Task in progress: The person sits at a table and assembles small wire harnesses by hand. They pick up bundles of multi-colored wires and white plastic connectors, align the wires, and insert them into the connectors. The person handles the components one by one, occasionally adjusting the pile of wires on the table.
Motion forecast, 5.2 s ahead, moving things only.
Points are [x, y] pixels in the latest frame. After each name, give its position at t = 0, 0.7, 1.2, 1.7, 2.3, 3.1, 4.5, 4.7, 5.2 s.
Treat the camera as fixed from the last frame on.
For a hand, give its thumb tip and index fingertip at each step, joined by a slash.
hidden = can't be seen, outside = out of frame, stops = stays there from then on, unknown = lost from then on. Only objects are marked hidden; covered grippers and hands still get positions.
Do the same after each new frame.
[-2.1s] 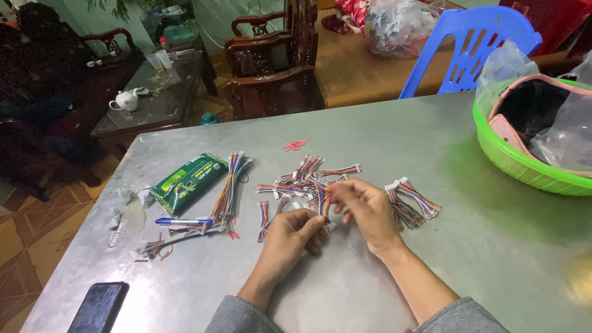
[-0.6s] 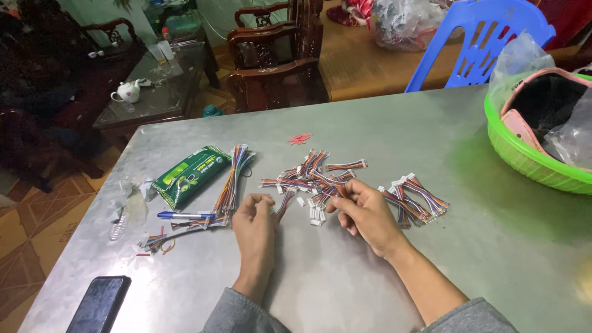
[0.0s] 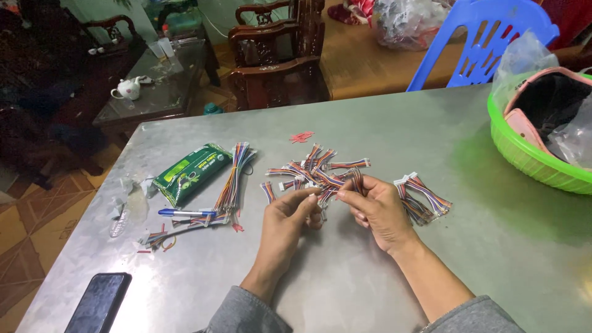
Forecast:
multi-colored wire bundle: [355, 182] [336, 194] [334, 195] [333, 193] [333, 194] stops
small white plastic connector: [316, 192] [316, 196] [317, 198] [317, 199] [317, 201] stops
left hand: [316, 198]/[320, 189] [314, 199]/[318, 189] [313, 199]/[319, 192] [314, 202]/[319, 190] [316, 205]/[321, 194] [323, 209]/[326, 193] [322, 211]/[324, 195] [322, 211]/[325, 194] [323, 206]/[325, 197]
right hand: [337, 194]/[340, 190] [324, 205]/[327, 203] [323, 208]/[327, 205] [324, 205]/[327, 204] [324, 205]/[327, 206] [328, 211]/[332, 206] [324, 209]/[330, 204] [322, 212]/[329, 206] [318, 212]/[326, 207]

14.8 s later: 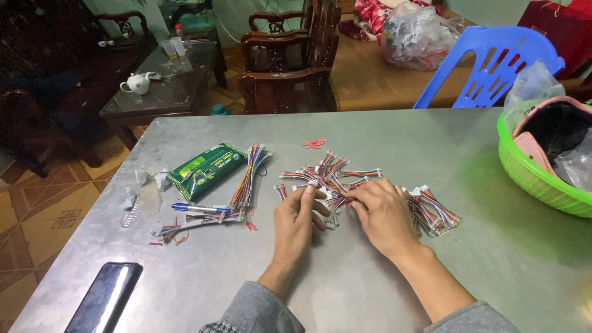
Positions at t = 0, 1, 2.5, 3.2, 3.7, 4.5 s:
multi-colored wire bundle: [340, 188] [337, 196] [365, 201] [360, 195] [352, 201] [351, 203]
left hand: [310, 187]/[325, 196] [340, 209]/[342, 222] [329, 222]/[329, 217] [331, 205]/[331, 198] stops
right hand: [354, 204]/[347, 195] [345, 208]/[345, 191] [358, 196]/[359, 194] [348, 205]/[350, 200] [343, 210]/[343, 207] [338, 213]/[341, 209]

